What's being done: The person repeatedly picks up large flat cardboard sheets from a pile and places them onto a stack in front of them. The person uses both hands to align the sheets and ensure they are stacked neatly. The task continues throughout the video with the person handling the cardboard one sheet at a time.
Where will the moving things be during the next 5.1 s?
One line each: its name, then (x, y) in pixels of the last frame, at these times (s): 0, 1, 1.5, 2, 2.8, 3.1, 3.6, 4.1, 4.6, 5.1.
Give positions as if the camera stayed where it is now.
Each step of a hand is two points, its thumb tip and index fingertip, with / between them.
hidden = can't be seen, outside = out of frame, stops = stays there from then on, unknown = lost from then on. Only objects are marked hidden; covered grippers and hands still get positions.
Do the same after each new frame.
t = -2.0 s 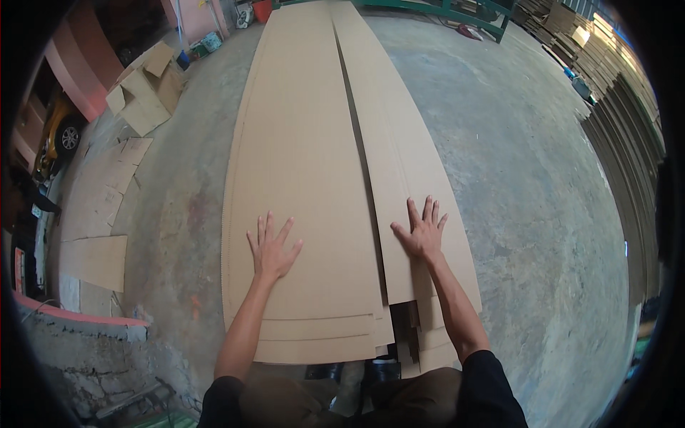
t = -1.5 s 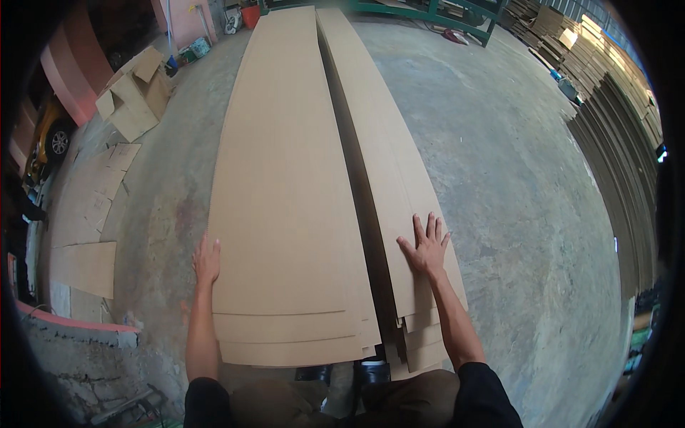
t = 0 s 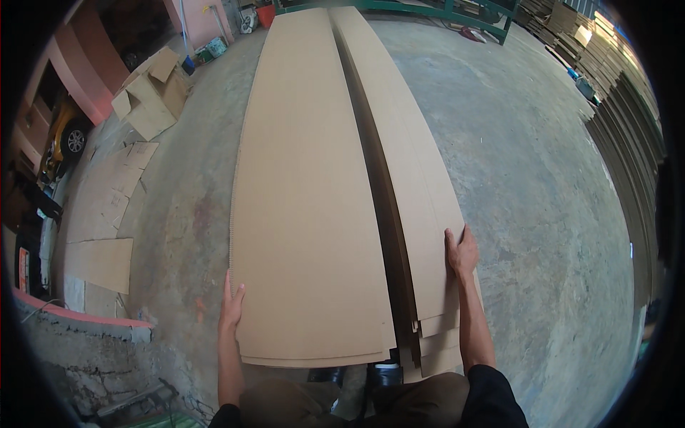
left hand: (243, 284)/(229, 270) (243, 284)/(230, 271) (243, 283)/(244, 279) stops

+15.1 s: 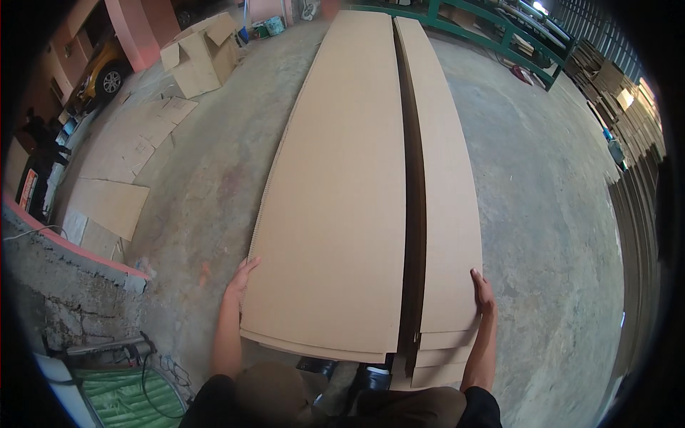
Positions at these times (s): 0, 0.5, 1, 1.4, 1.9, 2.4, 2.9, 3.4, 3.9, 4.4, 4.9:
wide cardboard sheet: hidden hidden hidden hidden hidden hidden hidden hidden hidden (354, 84) (348, 129)
narrow cardboard sheet: hidden hidden hidden hidden hidden hidden hidden hidden hidden (439, 107) (446, 192)
left hand: (258, 258)/(261, 254) (258, 257)/(261, 253) (258, 258)/(261, 254) (257, 257)/(261, 254) (258, 258)/(262, 254) (257, 257)/(262, 254) (258, 257)/(261, 254) (257, 257)/(261, 253) (258, 257)/(262, 253) (258, 245)/(241, 226) unknown
right hand: (472, 270)/(467, 272) (473, 269)/(468, 271) (473, 269)/(467, 271) (473, 269)/(467, 271) (473, 270)/(467, 272) (473, 269)/(468, 272) (473, 269)/(468, 272) (472, 269)/(468, 273) (473, 269)/(467, 271) (483, 263)/(495, 261) (439, 254)/(460, 237)

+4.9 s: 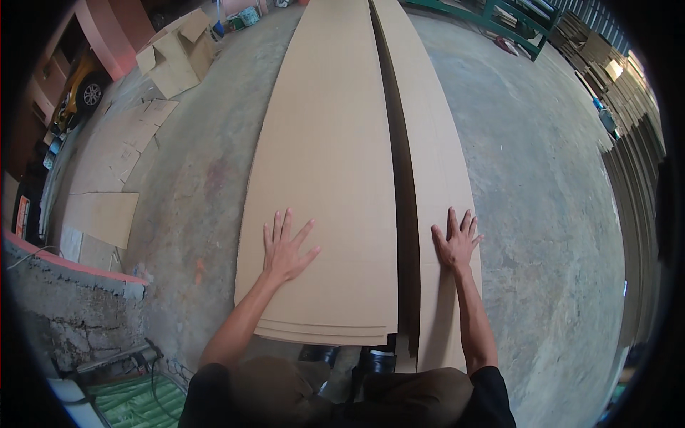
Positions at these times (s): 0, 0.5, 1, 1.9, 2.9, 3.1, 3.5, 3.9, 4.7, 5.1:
wide cardboard sheet: (329, 110) (327, 160) (328, 163) (329, 145) (329, 145) hidden hidden hidden hidden hidden
narrow cardboard sheet: (437, 166) (439, 180) (441, 172) hidden hidden hidden hidden hidden hidden hidden
wide cardboard sheet: hidden hidden hidden hidden (338, 123) (333, 137) (334, 153) stops
narrow cardboard sheet: hidden hidden hidden hidden (439, 146) (439, 158) (442, 169) stops
right hand: (434, 230)/(454, 211) (417, 257)/(437, 228) (416, 230)/(436, 201) unknown

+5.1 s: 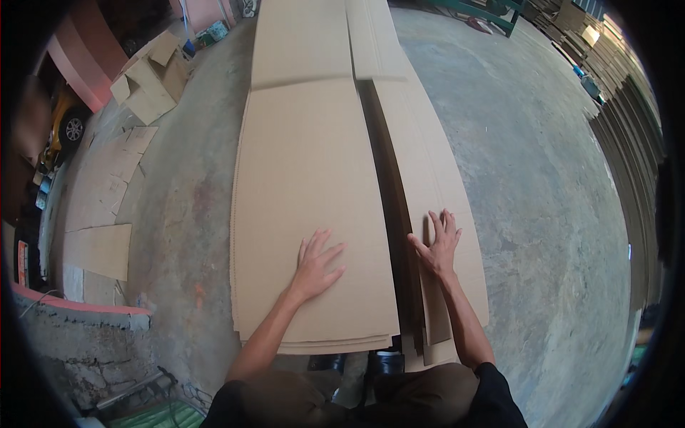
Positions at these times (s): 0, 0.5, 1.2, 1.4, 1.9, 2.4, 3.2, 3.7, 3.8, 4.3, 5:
wide cardboard sheet: (303, 30) (310, 155) (310, 163) stops
narrow cardboard sheet: (371, 30) (418, 148) (423, 156) stops
left hand: (343, 268)/(341, 243) (336, 260)/(329, 227) unknown
right hand: (411, 236)/(432, 210) (399, 224)/(423, 193) (411, 242)/(429, 206) stops

